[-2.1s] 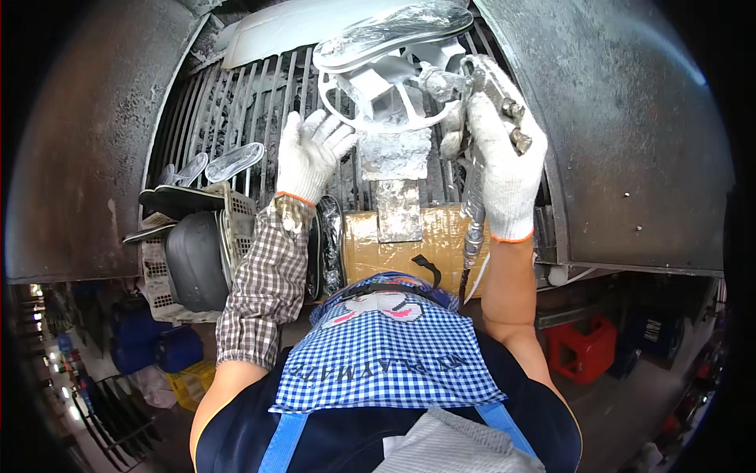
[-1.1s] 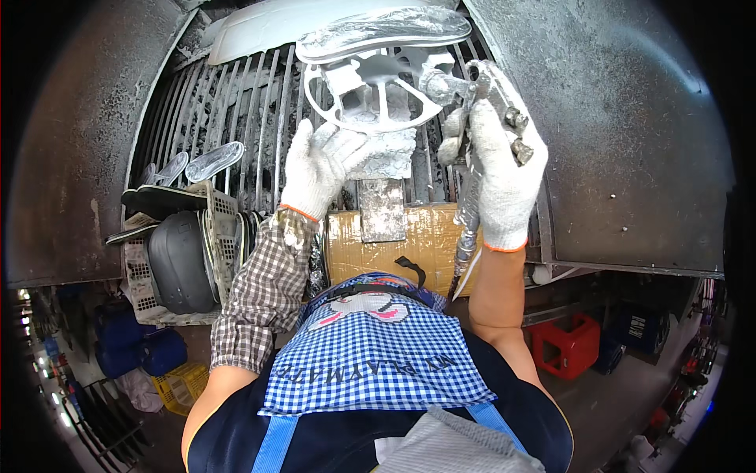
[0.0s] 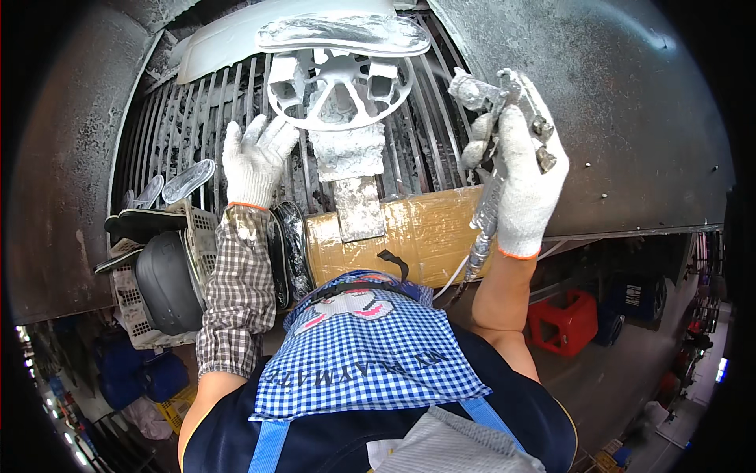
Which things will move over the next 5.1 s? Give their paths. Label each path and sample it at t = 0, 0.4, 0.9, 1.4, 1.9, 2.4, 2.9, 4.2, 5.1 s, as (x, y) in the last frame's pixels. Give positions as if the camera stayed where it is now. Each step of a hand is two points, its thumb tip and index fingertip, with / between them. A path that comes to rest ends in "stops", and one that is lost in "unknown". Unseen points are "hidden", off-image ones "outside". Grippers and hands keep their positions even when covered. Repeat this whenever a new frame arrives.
paint-crusted spray gun: (499, 104) (500, 100) (502, 116) (479, 121) (427, 89) (382, 79) (407, 72) (496, 169) (474, 182)
film-masked shoe sole: (344, 34) (332, 35) (338, 36) (334, 39) (318, 40) (312, 32) (319, 30) (329, 28) (220, 158)
left hand: (232, 124)/(265, 117) (284, 122)/(323, 122) (258, 120)/(299, 115) (238, 125)/(271, 121) (264, 137)/(296, 135) (261, 128)/(301, 121) (244, 125)/(282, 118) (360, 52)/(337, 43) (212, 166)/(214, 159)
right hand: (508, 113)/(510, 81) (512, 110)/(515, 77) (523, 125)/(516, 90) (489, 135)/(486, 94) (434, 101)/(428, 67) (389, 95)/(389, 57) (411, 80)/(410, 51) (502, 169)/(507, 149) (477, 186)/(483, 166)

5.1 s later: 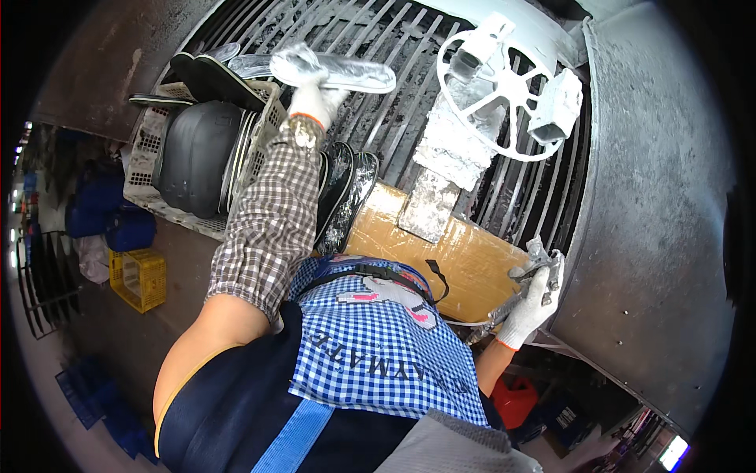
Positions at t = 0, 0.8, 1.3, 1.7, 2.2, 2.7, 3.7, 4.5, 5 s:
paint-crusted spray gun: (541, 263) (538, 266) (538, 269) (536, 270) (524, 273) (469, 249) (502, 246) (517, 277) (517, 274)
film-masked shoe sole: (334, 72) (351, 82) stops
film-masked shoe sole: (335, 189) (335, 189) (329, 200) (368, 204) (480, 187) (504, 223) (520, 225) (578, 88) (550, 54)
left hand: (323, 74)/(327, 69) (347, 90)/(352, 96) (338, 170)/(348, 152) (375, 176)/(378, 161) (425, 153)/(433, 144) (440, 187)/(451, 189) (454, 191)/(465, 184) outside outside
right hand: (543, 269)/(554, 255) (540, 269)/(553, 256) (540, 270)/(552, 255) (537, 274)/(550, 261) (515, 277)/(542, 257) (451, 256)/(481, 220) (486, 248)/(519, 220) (507, 280)/(527, 262) (503, 278)/(523, 260)

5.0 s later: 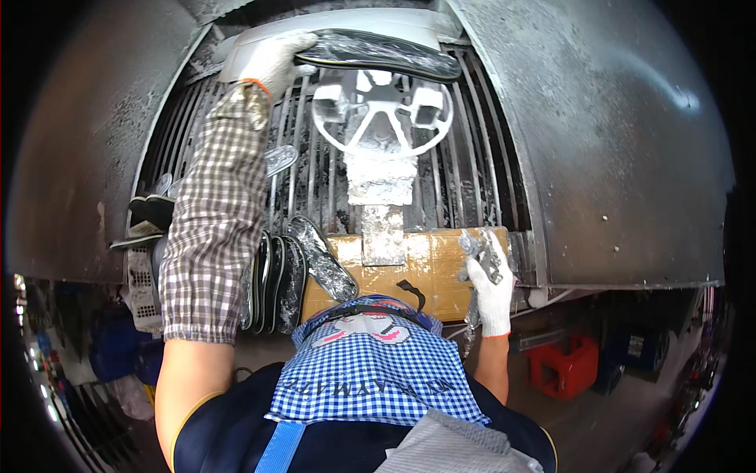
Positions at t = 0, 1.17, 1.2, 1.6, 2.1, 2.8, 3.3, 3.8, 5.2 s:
paint-crusted spray gun: (482, 251) (465, 196) (462, 190) (403, 135) (432, 116) (479, 118) (481, 113) (522, 119) (528, 153)
left hand: (310, 34)/(318, 33) (353, 146)/(367, 144) (355, 145)/(369, 143) (392, 151)/(396, 142) (389, 147)/(401, 147) (385, 148)/(397, 149) (379, 147)/(394, 146) (376, 147)/(391, 146) (308, 139)/(328, 143)
right hand: (468, 262)/(483, 235) (467, 212)/(469, 177) (462, 207)/(464, 168) (410, 163)/(414, 101) (433, 132)/(439, 93) (470, 130)/(483, 96) (480, 123)/(486, 95) (521, 123)/(534, 103) (535, 163)/(539, 133)

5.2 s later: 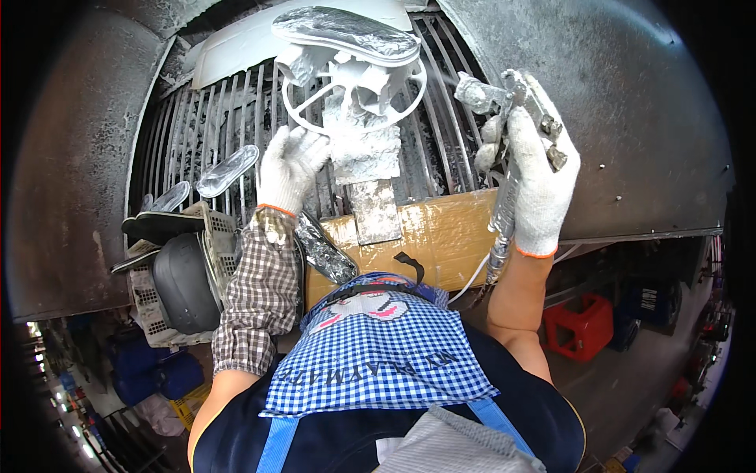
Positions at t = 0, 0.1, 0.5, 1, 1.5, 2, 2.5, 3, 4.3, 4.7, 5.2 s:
paint-crusted spray gun: (506, 104) (517, 106) (491, 115) (447, 100) (477, 81) (424, 90) (458, 80) (467, 91) (521, 100) (523, 119) (510, 129)
film-masked shoe sole: (346, 34) (348, 35) (349, 37) (346, 43) (347, 41) (348, 38) (349, 37) (348, 35) (361, 42) (358, 44) (353, 46)
left hand: (283, 128)/(304, 128) (297, 131)/(318, 135) (331, 141)/(349, 131) (295, 138)/(315, 120) (280, 129)/(295, 117) (274, 125)/(284, 120) (324, 140)/(338, 128) (331, 135)/(347, 128) (287, 134)/(300, 124) (310, 136)/(320, 130) (317, 134)/(332, 123)
right hand: (515, 113)/(516, 82) (524, 115)/(526, 85) (500, 123)/(499, 88) (449, 117)/(448, 80) (476, 89)/(482, 59) (420, 110)/(425, 70) (463, 87)/(468, 57) (469, 100)/(474, 66) (527, 106)/(526, 78) (533, 131)/(533, 97) (519, 143)/(519, 106)

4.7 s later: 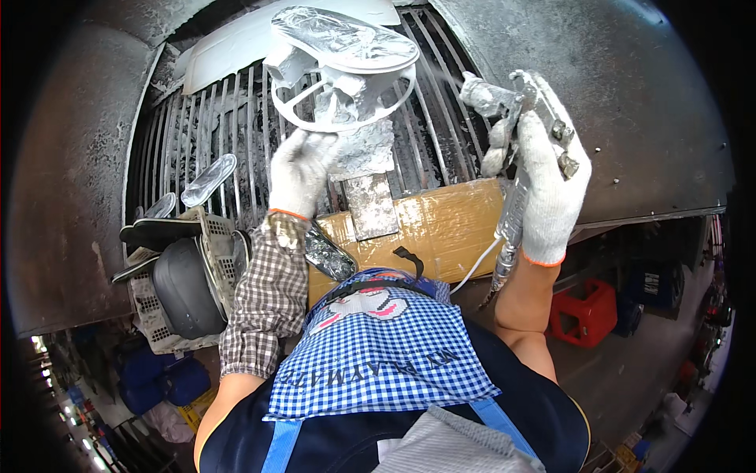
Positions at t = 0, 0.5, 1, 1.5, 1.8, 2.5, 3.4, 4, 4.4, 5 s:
paint-crusted spray gun: (515, 108) (502, 119) (463, 122) (463, 74) (462, 82) (499, 137) (489, 160) (491, 172) (477, 182) (468, 183)
film-masked shoe sole: (345, 39) (340, 42) (326, 49) (324, 48) (326, 47) (345, 36) (332, 34) (320, 33) (199, 127) (261, 175)
left hand: (301, 135)/(311, 128) (308, 133)/(323, 121) (275, 131)/(288, 125) (244, 109)/(271, 106) (247, 107)/(268, 108) (314, 124)/(331, 118) (351, 86)/(359, 86) (348, 45)/(336, 33) (183, 135)/(182, 129) (255, 173)/(257, 167)
right hand: (526, 120)/(525, 85) (512, 132)/(511, 95) (464, 136)/(458, 91) (468, 76)/(464, 50) (463, 88)/(462, 55) (506, 141)/(507, 110) (494, 162)/(501, 133) (495, 180)/(497, 154) (479, 189)/(484, 161) (474, 187)/(479, 161)

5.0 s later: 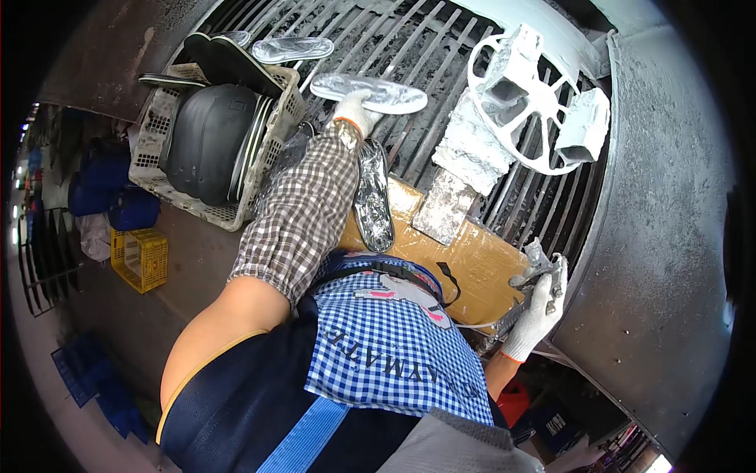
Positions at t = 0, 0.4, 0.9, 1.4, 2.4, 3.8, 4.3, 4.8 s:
paint-crusted spray gun: (543, 267) (538, 269) (538, 274) (521, 268) (488, 246) (535, 279) stops
film-masked shoe sole: (369, 93) (374, 74) (374, 74) (374, 74) (374, 74) (374, 74) (374, 74) hidden
film-masked shoe sole: (372, 196) (372, 196) (382, 195) (474, 183) (498, 206) (590, 72) (579, 77) (571, 72)
left hand: (367, 89)/(370, 84) (386, 95)/(385, 97) (386, 162)/(390, 143) (451, 159)/(468, 134) (453, 187)/(481, 182) (528, 0)/outside (531, 8)/outside outside
right hand: (547, 276)/(561, 259) (544, 273)/(556, 256) (538, 278)/(553, 263) (519, 273)/(535, 253) (471, 246)/(500, 216) (524, 279)/(544, 269) stops

